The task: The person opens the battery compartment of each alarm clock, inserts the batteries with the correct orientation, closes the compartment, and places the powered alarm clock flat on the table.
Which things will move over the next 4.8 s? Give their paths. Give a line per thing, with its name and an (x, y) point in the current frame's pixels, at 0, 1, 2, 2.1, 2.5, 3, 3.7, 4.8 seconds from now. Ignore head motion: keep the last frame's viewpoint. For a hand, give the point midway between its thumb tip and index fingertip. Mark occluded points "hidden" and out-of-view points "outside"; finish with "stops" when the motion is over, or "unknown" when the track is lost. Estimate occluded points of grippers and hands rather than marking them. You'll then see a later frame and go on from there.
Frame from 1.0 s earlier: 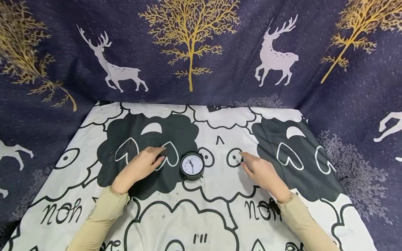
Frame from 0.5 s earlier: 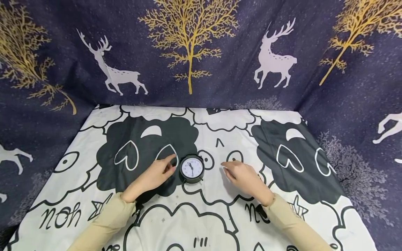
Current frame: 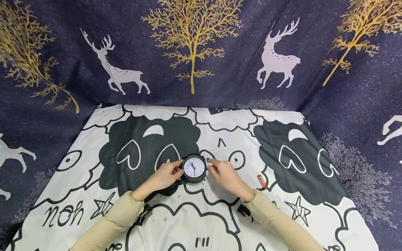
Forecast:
black and white alarm clock: (194, 169) (194, 169) (199, 168) (199, 168) (199, 168) (197, 166) (196, 161) (201, 161)
left hand: (182, 166) (184, 168) (186, 162) (187, 162) (189, 167) (188, 164) (187, 161) (182, 153)

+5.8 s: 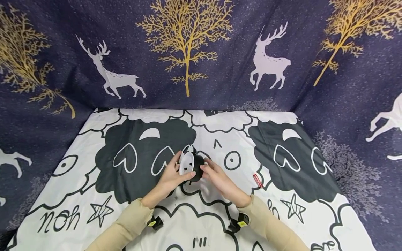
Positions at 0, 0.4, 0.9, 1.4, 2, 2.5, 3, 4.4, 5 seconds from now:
black and white alarm clock: (191, 164) (191, 163) (192, 164) (194, 165) (196, 167) stops
left hand: (186, 161) (187, 161) (189, 162) (190, 164) (190, 169) (190, 170) (189, 171) (193, 170) (194, 169)
right hand: (201, 162) (201, 162) (203, 164) (204, 164) (207, 164) (206, 166) (206, 168) (205, 172) (194, 179)

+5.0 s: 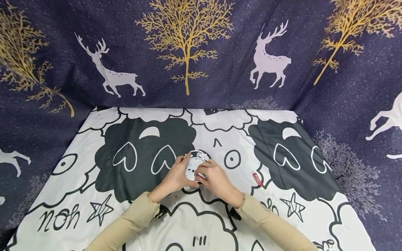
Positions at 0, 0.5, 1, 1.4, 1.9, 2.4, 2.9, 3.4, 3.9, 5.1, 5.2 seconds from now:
white battery cover: hidden hidden hidden hidden hidden hidden hidden hidden (210, 161) (220, 172) (220, 172)

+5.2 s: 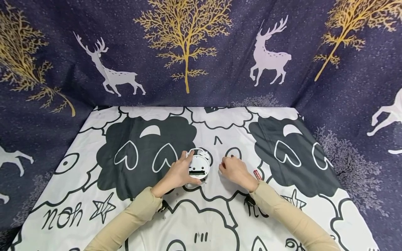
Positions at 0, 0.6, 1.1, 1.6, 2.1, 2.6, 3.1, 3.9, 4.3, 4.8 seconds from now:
red battery: (258, 176) (258, 176) (258, 176) (259, 179) (259, 179) (247, 165) (237, 155) (229, 154) (220, 155) (210, 158)
right hand: (223, 168) (233, 166) (248, 168) (255, 174) (255, 172) (242, 163) (231, 157) (224, 156) (216, 157) (206, 160)

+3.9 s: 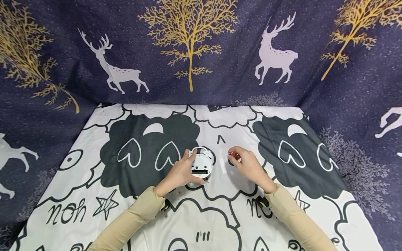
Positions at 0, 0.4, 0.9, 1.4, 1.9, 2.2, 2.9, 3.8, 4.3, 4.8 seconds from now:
red battery: (233, 154) (224, 155) (214, 158) (205, 163) (202, 167) (201, 168) (199, 169) hidden hidden hidden
right hand: (228, 156) (220, 156) (210, 160) (202, 165) (199, 168) (196, 171) (194, 173) (196, 174) (198, 177) unknown

